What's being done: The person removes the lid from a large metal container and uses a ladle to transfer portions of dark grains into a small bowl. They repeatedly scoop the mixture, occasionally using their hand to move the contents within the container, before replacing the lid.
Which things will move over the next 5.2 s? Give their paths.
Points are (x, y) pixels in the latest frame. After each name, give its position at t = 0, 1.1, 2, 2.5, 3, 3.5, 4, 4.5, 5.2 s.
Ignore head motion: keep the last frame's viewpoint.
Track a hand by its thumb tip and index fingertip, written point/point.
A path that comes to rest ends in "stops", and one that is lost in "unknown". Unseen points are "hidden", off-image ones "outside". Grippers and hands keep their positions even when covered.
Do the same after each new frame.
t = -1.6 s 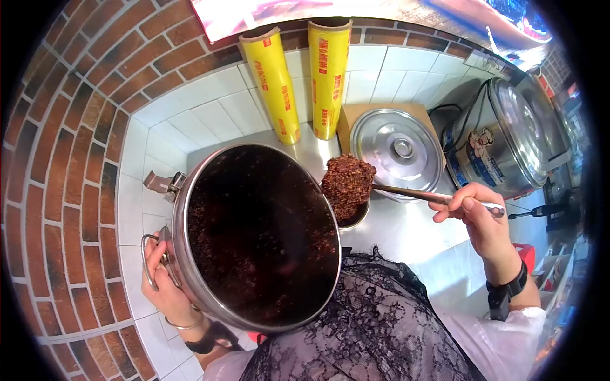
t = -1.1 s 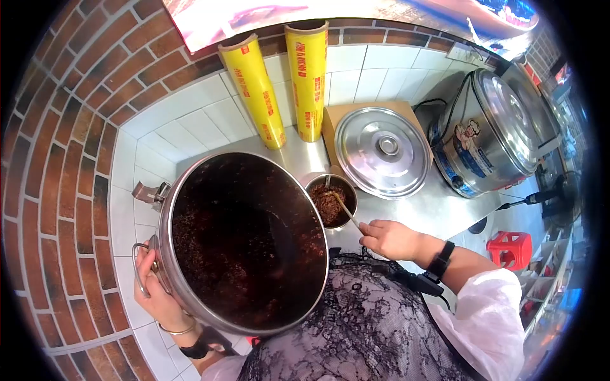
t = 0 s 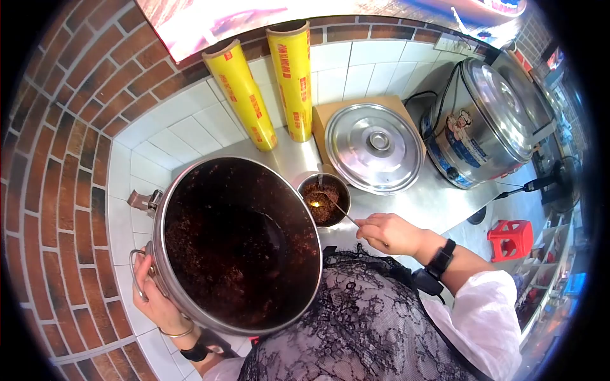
long-handled metal ladle: (343, 212) (219, 250) (205, 269) (210, 259) (222, 249) (261, 237) (279, 235) (290, 235) (334, 210)
right hand: (370, 235)/(363, 234) (244, 270)/(239, 266) (202, 276)/(200, 281) (205, 267)/(204, 276) (234, 243)/(231, 252) (292, 231)/(286, 240) (319, 233)/(310, 241) (330, 238)/(320, 243) (401, 210)/(389, 222)

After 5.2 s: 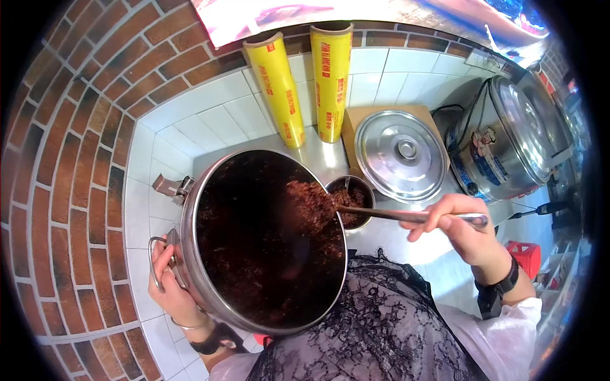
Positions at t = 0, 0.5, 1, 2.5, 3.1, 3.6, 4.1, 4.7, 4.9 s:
long-handled metal ladle: (376, 213) (383, 208) (367, 217) (378, 221) (389, 213) (392, 201) (318, 232) (335, 224) (354, 216)
right hand: (439, 219)/(428, 229) (410, 232)/(400, 226) (391, 249)/(390, 244) (404, 259)/(398, 252) (415, 239)/(408, 236) (455, 204)/(446, 208) (355, 249)/(345, 248) (376, 219)/(364, 226) (404, 210)/(389, 217)

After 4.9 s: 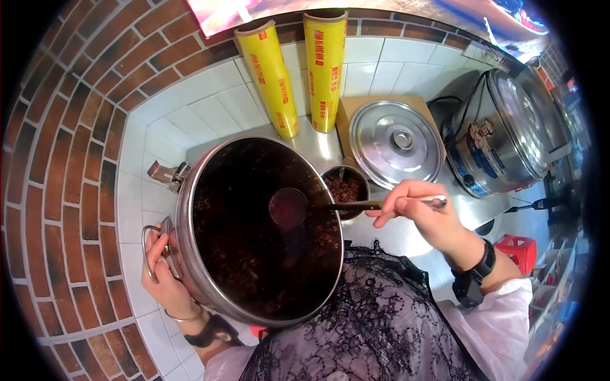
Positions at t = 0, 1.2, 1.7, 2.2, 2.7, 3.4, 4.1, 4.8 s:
long-handled metal ladle: (348, 207) (374, 206) (384, 202) (404, 184) (323, 225) (344, 213) (408, 182) (379, 208)
right hand: (400, 201)/(384, 208) (397, 232)/(390, 228) (408, 226)/(402, 224) (463, 189)/(455, 193) (362, 248)/(352, 244) (388, 210)/(375, 218) (457, 180)/(447, 187) (399, 235)/(396, 228)

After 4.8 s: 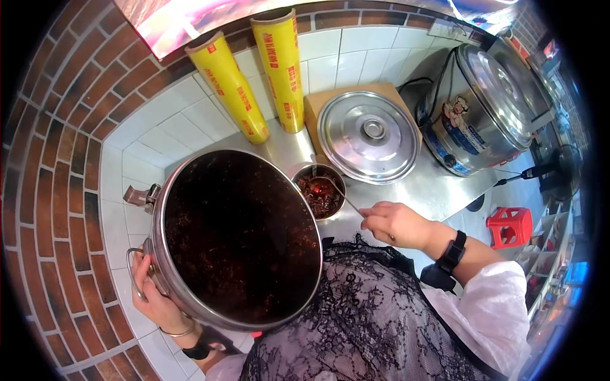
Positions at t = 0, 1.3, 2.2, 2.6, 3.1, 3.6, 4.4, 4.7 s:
long-handled metal ladle: (350, 204) (297, 224) (310, 217) (347, 188) (365, 182) (348, 201) (372, 179) (336, 206)
right hand: (375, 229)/(371, 222) (340, 245)/(328, 244) (356, 209)/(343, 217) (408, 181)/(394, 190) (399, 177)/(390, 182) (375, 226)/(368, 219) (426, 182)/(416, 186) (391, 211)/(379, 219)

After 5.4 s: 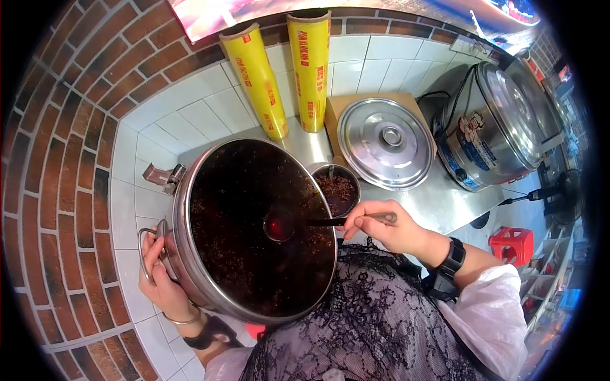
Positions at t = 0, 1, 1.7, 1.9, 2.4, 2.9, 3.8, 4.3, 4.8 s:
long-handled metal ladle: (324, 223) (394, 183) (370, 202) (367, 205) (396, 188) (336, 218) (342, 213) (392, 182) (371, 197)
right hand: (357, 222)/(347, 227) (440, 183)/(429, 189) (393, 230)/(386, 221) (394, 238)/(386, 233) (436, 191)/(427, 192) (379, 237)/(368, 235) (391, 211)/(378, 218) (441, 184)/(431, 188) (393, 207)/(387, 206)

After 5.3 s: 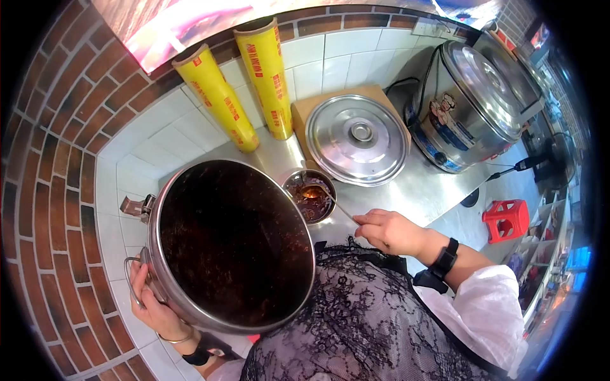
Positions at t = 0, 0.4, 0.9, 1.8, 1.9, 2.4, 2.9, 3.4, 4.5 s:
large stainless steel pot: (233, 246) (231, 247) (231, 248) (226, 251) (227, 250) (224, 251) (224, 252) (202, 250) (157, 260)
long-handled metal ladle: (339, 208) (357, 187) (333, 196) (282, 238) (279, 230) (289, 221) (288, 223) (274, 224) (212, 238)
left hand: (141, 285)/(143, 262) (141, 287)/(144, 264) (142, 288)/(143, 266) (142, 293)/(143, 273) (141, 293)/(143, 274) (142, 295)/(143, 274) (136, 291)/(140, 273) (124, 283)/(123, 262) (113, 277)/(112, 263)
right hand: (370, 235)/(362, 232) (393, 184)/(384, 188) (388, 185)/(377, 191) (307, 247)/(292, 236) (303, 236)/(290, 221) (303, 211)/(298, 186) (302, 210)/(289, 198) (295, 205)/(279, 186) (217, 221)/(207, 188)

